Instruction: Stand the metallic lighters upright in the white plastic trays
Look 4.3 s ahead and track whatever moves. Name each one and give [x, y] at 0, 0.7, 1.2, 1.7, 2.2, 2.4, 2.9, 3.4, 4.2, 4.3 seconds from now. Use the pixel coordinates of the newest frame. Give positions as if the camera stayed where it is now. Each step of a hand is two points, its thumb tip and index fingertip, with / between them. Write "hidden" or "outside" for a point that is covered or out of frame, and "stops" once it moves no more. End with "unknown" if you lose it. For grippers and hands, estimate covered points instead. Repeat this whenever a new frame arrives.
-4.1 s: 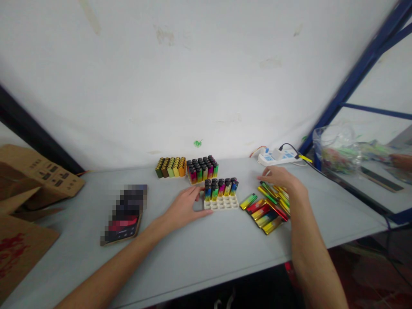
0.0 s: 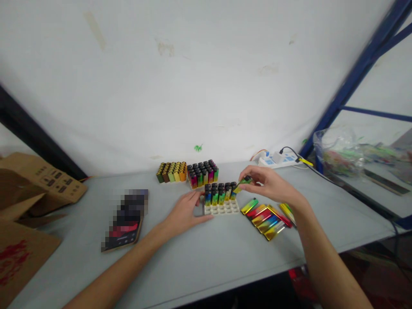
green-gold metallic lighter: [243, 183] [229, 195] stops
green-gold metallic lighter: [249, 206] [249, 206] [249, 206] [248, 197] [235, 195] [235, 195] [238, 197] [237, 197] stops
right hand: [240, 187]/[239, 183] [229, 195]/[229, 190] [246, 189]/[247, 189] [250, 200]/[251, 197] [235, 197]/[238, 194] [236, 197]/[238, 194] [239, 197]/[241, 189] [236, 198]/[244, 194] [230, 198]/[237, 191] [232, 199]/[238, 192]

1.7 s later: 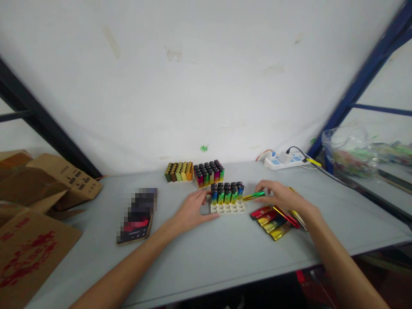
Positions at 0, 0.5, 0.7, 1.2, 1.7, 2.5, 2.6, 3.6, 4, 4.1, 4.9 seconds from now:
green-gold metallic lighter: [254, 196] [242, 193] stops
blue-gold metallic lighter: [275, 224] [275, 224] [275, 224] [275, 224] [275, 224] [275, 224] [275, 224] [275, 224] [266, 210] [264, 207] [256, 193]
red-gold metallic lighter: [261, 212] [261, 212] [261, 212] [261, 212] [261, 212] [261, 212] [261, 212] [261, 212] [256, 212] [255, 211] [260, 200]
silver-gold metallic lighter: [281, 231] [281, 231] [281, 231] [281, 231] [281, 231] [281, 231] [281, 231] [281, 231] [274, 218] [273, 216] [266, 204]
right hand: [256, 199]/[257, 196] [241, 196]/[243, 193] [242, 196]/[244, 193] [245, 196]/[247, 188] [242, 197]/[250, 193] [236, 197]/[243, 190] [238, 198]/[243, 191] [255, 199]/[255, 196] [257, 212]/[259, 211] [253, 207]/[257, 209] [249, 177]/[255, 185]

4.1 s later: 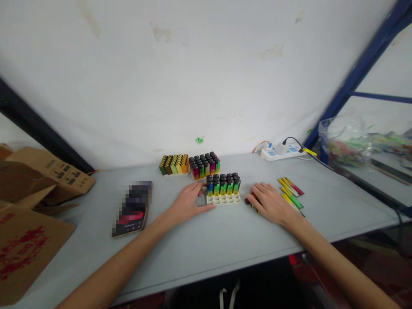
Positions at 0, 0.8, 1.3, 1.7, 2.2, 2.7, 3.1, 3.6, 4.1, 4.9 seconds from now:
red-gold metallic lighter: hidden [250, 178] [247, 161] [247, 170] [245, 172] [211, 191] stops
blue-gold metallic lighter: [257, 198] [250, 184] [251, 183] [251, 183] [251, 183] [251, 183] [251, 183] [251, 183] [252, 180] [244, 175]
red-gold metallic lighter: [248, 201] [255, 190] stops
silver-gold metallic lighter: [265, 207] [261, 194] stops
right hand: [248, 198]/[252, 199] [245, 169]/[250, 177] [249, 160]/[245, 157] [239, 173]/[241, 170] [235, 173]/[233, 172] [211, 202]/[213, 195] [208, 199]/[216, 195] [251, 166]/[247, 180] [254, 184]/[253, 180] [245, 176]/[243, 171]

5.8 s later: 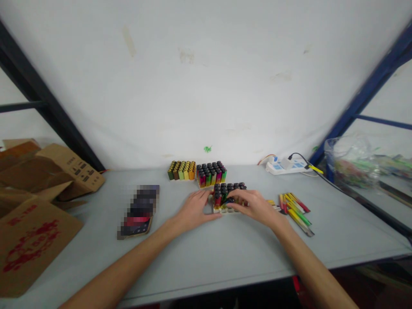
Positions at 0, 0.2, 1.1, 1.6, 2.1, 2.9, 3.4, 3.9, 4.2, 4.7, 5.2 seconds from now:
red-gold metallic lighter: [264, 204] [264, 204] [264, 204] [264, 204] [264, 204] [264, 204] [264, 204] [259, 200] [259, 192] [258, 192] [262, 175]
right hand: [229, 206]/[226, 199] [227, 205]/[223, 198] [243, 184]/[239, 179] [256, 179]/[256, 174] [262, 183]/[257, 177] [257, 184]/[257, 178] [256, 184]/[258, 182] [265, 204]/[267, 202] [262, 193]/[261, 190] [261, 183]/[255, 180] [265, 178]/[261, 169]

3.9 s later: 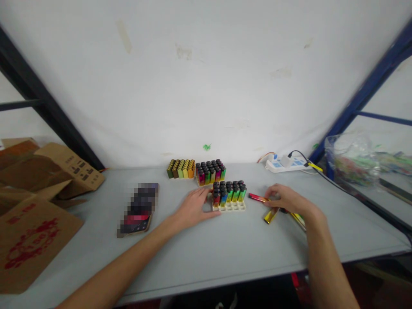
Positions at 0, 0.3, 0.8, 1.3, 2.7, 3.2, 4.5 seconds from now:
red-gold metallic lighter: [259, 198] [257, 190] [256, 189] [261, 173] [231, 197] stops
right hand: [265, 202]/[267, 200] [262, 190]/[261, 188] [261, 180]/[254, 178] [265, 176]/[261, 167] [234, 200]/[228, 190] stops

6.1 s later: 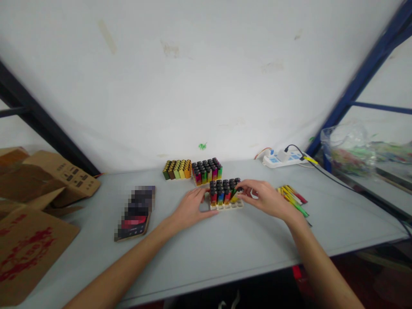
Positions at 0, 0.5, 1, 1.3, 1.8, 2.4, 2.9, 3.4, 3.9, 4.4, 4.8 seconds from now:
silver-gold metallic lighter: hidden hidden hidden hidden [290, 189] [277, 183] [253, 196] [240, 196] stops
right hand: [239, 196]/[235, 190] [237, 196]/[234, 190] [240, 195]/[233, 188] [262, 180]/[260, 177] [290, 194]/[291, 192] [278, 186]/[276, 186] [250, 198]/[250, 194] [244, 198]/[241, 193] [242, 195]/[242, 190] [243, 197]/[242, 193] [268, 182]/[266, 180]

